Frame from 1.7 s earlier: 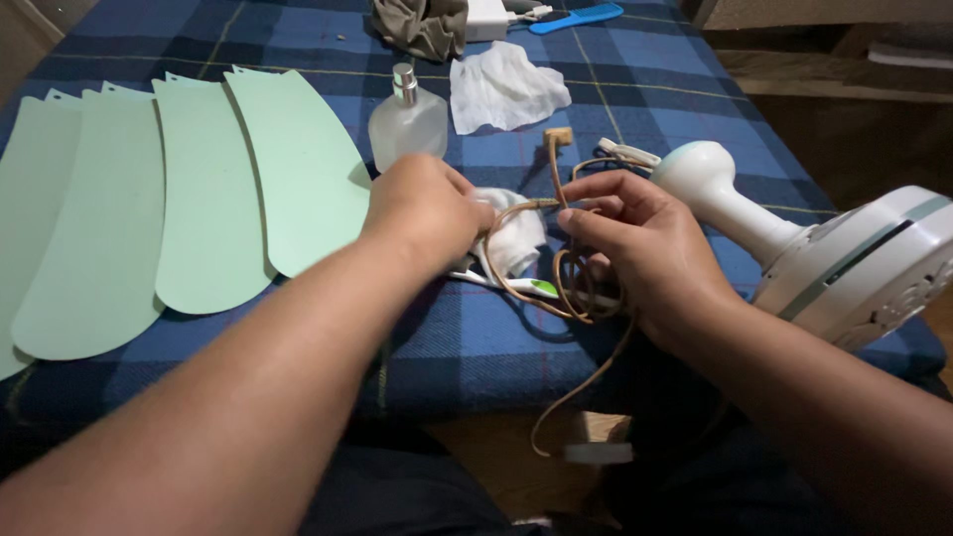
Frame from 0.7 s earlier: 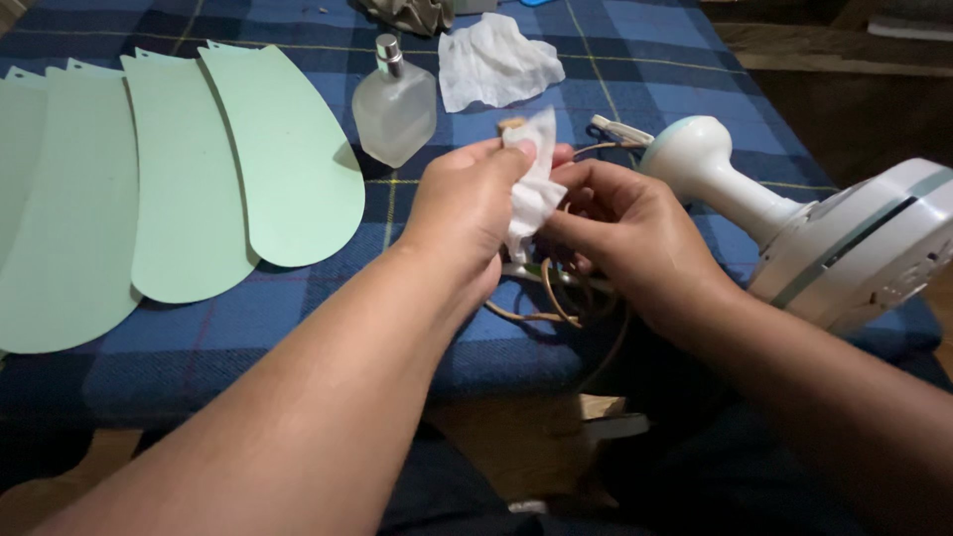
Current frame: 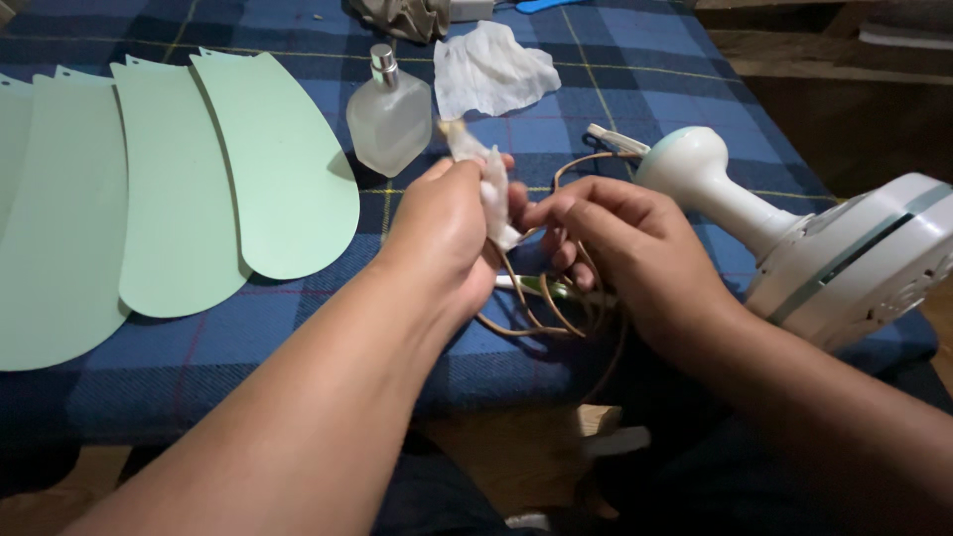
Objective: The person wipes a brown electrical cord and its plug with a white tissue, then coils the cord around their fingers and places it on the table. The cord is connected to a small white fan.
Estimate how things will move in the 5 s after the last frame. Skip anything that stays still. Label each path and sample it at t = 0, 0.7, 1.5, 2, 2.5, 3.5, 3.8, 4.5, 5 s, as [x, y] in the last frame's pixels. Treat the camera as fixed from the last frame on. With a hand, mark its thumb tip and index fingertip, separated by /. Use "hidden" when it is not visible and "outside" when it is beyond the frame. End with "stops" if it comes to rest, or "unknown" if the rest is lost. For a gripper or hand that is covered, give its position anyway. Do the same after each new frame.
crumpled white tissue: [491, 191] [511, 231] [517, 247] [516, 245] [515, 247] [526, 251] [522, 245] [521, 255] [530, 249]
brown electrical cord with plug: [551, 290] [553, 284] [569, 303] stops
left hand: [477, 161]/[506, 158] [527, 172]/[564, 189] [551, 154]/[573, 214] [538, 187]/[570, 210] [543, 216]/[557, 197] [545, 184]/[559, 202] [529, 195]/[550, 197] [547, 192]/[566, 217] [547, 171]/[577, 202]
right hand: [565, 202]/[540, 224] [573, 171]/[544, 202] [612, 152]/[560, 158] [598, 185]/[589, 161] [601, 183]/[580, 159] [570, 200]/[552, 157] [572, 199]/[553, 159] [571, 195]/[557, 167] [576, 178]/[560, 169]

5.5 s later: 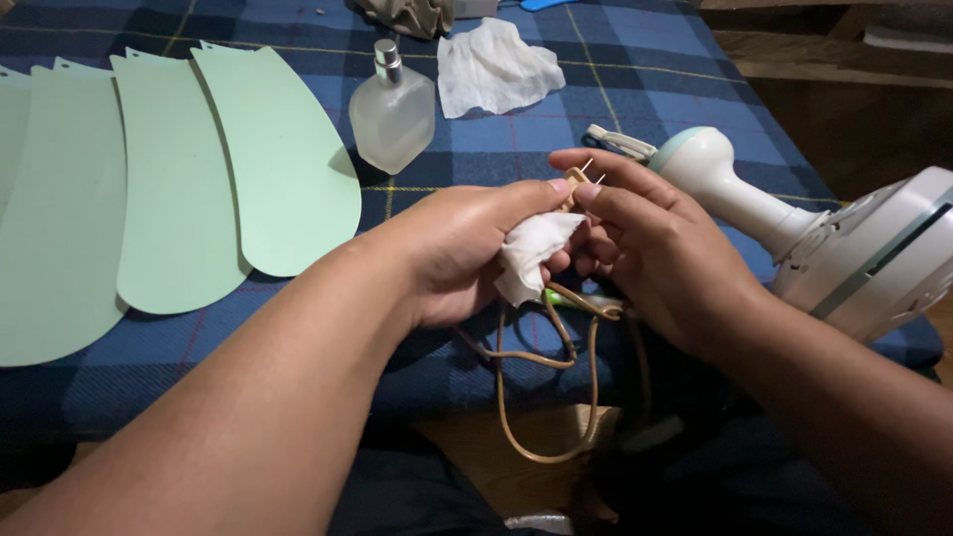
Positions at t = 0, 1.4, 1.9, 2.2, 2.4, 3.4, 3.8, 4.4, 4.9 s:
crumpled white tissue: [533, 250] [552, 225] [535, 233] [539, 233] [539, 256] [532, 272] [541, 253] [541, 260] [538, 260]
brown electrical cord with plug: [576, 301] [576, 296] [575, 295] [576, 296] [583, 299] [585, 296] [589, 299] [590, 295] [593, 283]
left hand: [560, 180]/[585, 215] [535, 179]/[558, 221] [527, 171]/[560, 196] [535, 179]/[578, 199] [536, 211]/[572, 218] [537, 252]/[573, 223] [546, 213]/[580, 217] [560, 242]/[575, 217] [535, 237]/[570, 213]
right hand: [588, 189]/[552, 163] [594, 181]/[575, 174] [589, 180]/[568, 183] [578, 191]/[543, 214] [572, 170]/[539, 207] [584, 175]/[560, 202] [587, 184]/[556, 202] [577, 186]/[552, 197] [578, 182]/[539, 188]

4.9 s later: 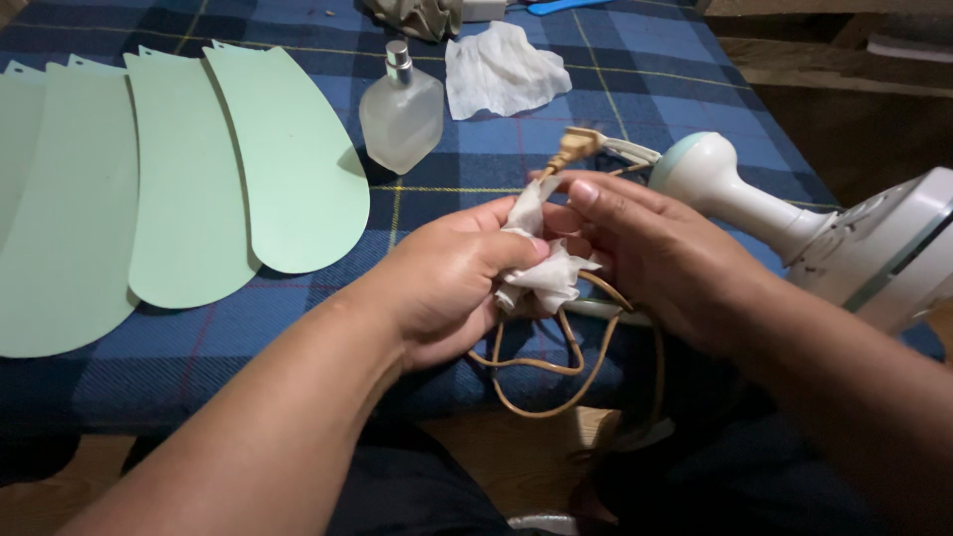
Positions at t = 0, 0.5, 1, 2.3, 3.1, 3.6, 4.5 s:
crumpled white tissue: [543, 265] [548, 261] [557, 252] [563, 261] [567, 271] [565, 271] [561, 279]
left hand: [541, 242]/[576, 218] [540, 221]/[578, 229] [538, 197]/[586, 221] [556, 228]/[581, 195] [548, 233]/[594, 220] [577, 247]/[585, 224] [582, 241]/[580, 249]
right hand: [585, 187]/[546, 193] [588, 188]/[541, 206] [607, 169]/[554, 199] [626, 172]/[603, 181] [626, 177]/[604, 173] [627, 174]/[607, 173] [634, 167]/[602, 172]

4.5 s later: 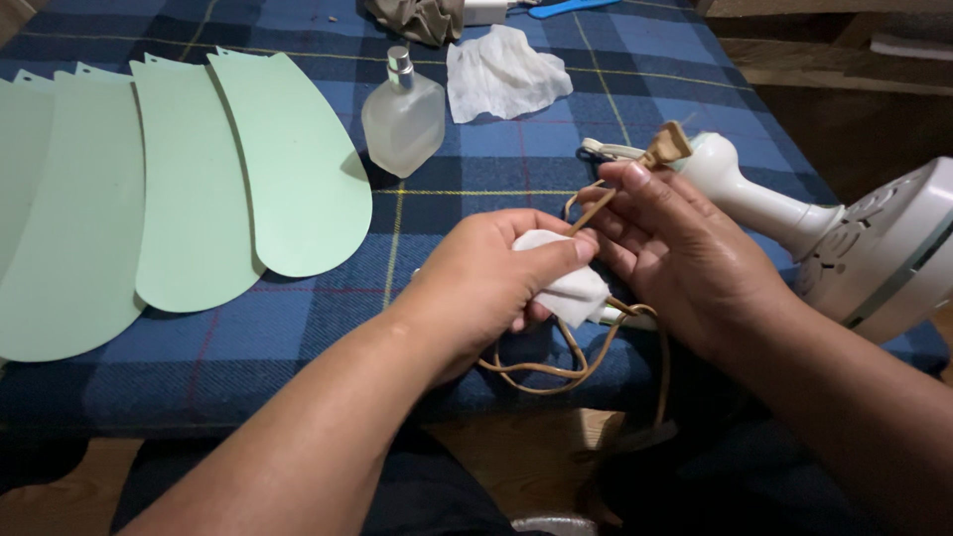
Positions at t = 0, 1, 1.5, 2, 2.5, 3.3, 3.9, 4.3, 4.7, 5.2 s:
crumpled white tissue: [567, 283] [566, 277] [537, 254] [526, 241] [528, 236] [536, 231] [579, 248] [519, 163] [504, 176] [533, 212]
brown electrical cord with plug: [610, 304] [609, 297] [599, 285] [595, 272] [588, 301] [597, 263] [609, 291] [586, 261] [581, 266] [579, 265]
left hand: [589, 245]/[586, 253] [562, 246]/[576, 254] [538, 235]/[544, 203] [530, 199]/[545, 178] [537, 190]/[560, 166] [534, 188]/[556, 169] [566, 213]/[589, 222] [512, 184]/[534, 164] [482, 160]/[503, 163] [527, 194]/[551, 201]
right hand: [640, 170]/[608, 176] [610, 207]/[605, 214] [591, 235]/[550, 225] [589, 232]/[558, 207] [570, 209]/[570, 227] [617, 169]/[591, 205] [654, 165]/[628, 195] [616, 174]/[577, 203] [584, 185]/[561, 206] [664, 156]/[629, 168]

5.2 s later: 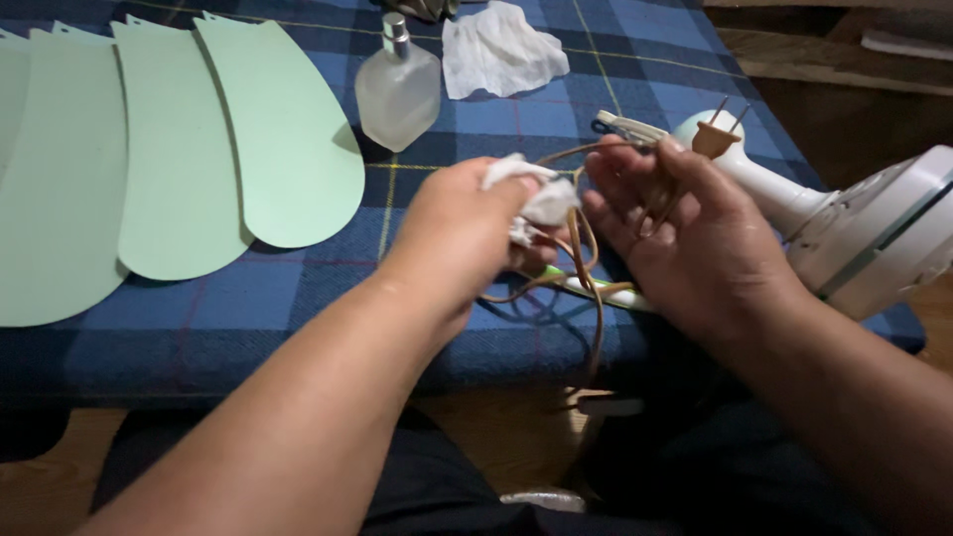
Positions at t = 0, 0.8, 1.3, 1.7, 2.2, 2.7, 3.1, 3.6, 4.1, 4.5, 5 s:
crumpled white tissue: [536, 195] [511, 216] [533, 251] [516, 232] [519, 230] [549, 231] [535, 230] [487, 174] [464, 143] [484, 170] [528, 227]
brown electrical cord with plug: [581, 250] [582, 270] [586, 265] [581, 250] [571, 275] [561, 283] [556, 283] [504, 273] [534, 246] [520, 294] [538, 320]
left hand: [530, 176]/[554, 184] [508, 188]/[535, 213] [545, 213]/[567, 229] [516, 191]/[559, 206] [517, 185]/[560, 206] [559, 193]/[585, 215] [545, 189]/[575, 206] [487, 145]/[518, 184] [467, 100]/[500, 103] [484, 130]/[521, 118] [538, 165]/[569, 210]
right hand: [670, 141]/[635, 152] [596, 154]/[532, 185] [672, 139]/[631, 188] [645, 131]/[618, 185] [563, 216]/[550, 222] [592, 217]/[594, 250] [649, 168]/[666, 200] [609, 186]/[580, 184] [573, 187]/[577, 203] [587, 186]/[563, 202] [580, 195]/[546, 202]

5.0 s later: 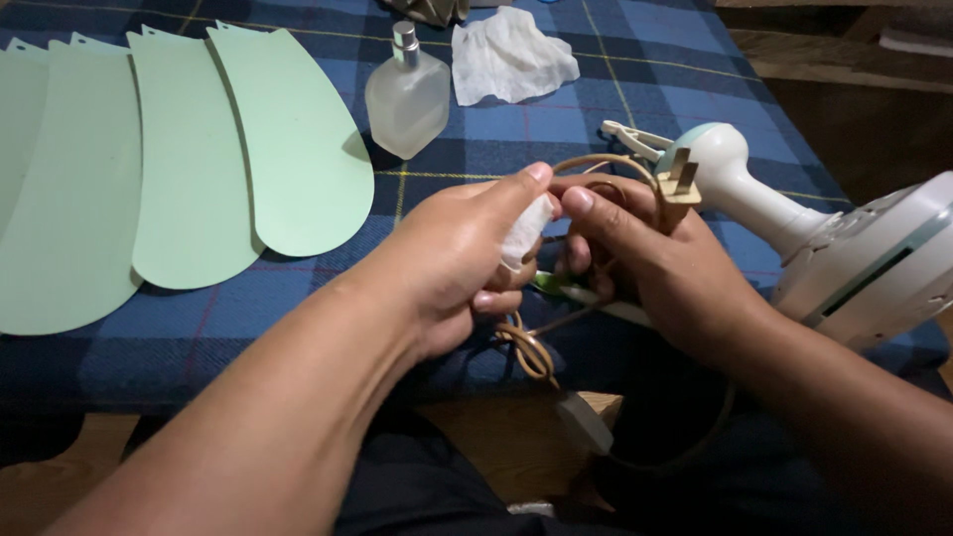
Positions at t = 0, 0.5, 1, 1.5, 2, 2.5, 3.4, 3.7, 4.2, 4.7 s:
crumpled white tissue: [526, 231] [556, 271] [530, 244] [526, 222] [508, 191] [508, 186] [535, 247] [534, 257] [489, 208] [489, 222]
brown electrical cord with plug: [536, 325] [562, 315] [557, 304] [543, 294] [523, 263] [516, 252] [575, 287] [575, 290] [535, 277] [536, 278]
left hand: [535, 169]/[567, 214] [592, 208]/[604, 261] [554, 184]/[559, 223] [556, 195]/[553, 209] [525, 149]/[531, 144] [523, 152]/[517, 158] [566, 259]/[584, 232] [561, 289]/[573, 254] [512, 173]/[526, 191] [519, 204]/[538, 188]
right hand: [578, 198]/[545, 205] [611, 171]/[579, 207] [648, 149]/[619, 177] [684, 138]/[654, 167] [523, 231]/[515, 206] [570, 177]/[581, 213] [666, 140]/[671, 185] [677, 142]/[671, 183] [628, 148]/[626, 183] [633, 161]/[618, 179]

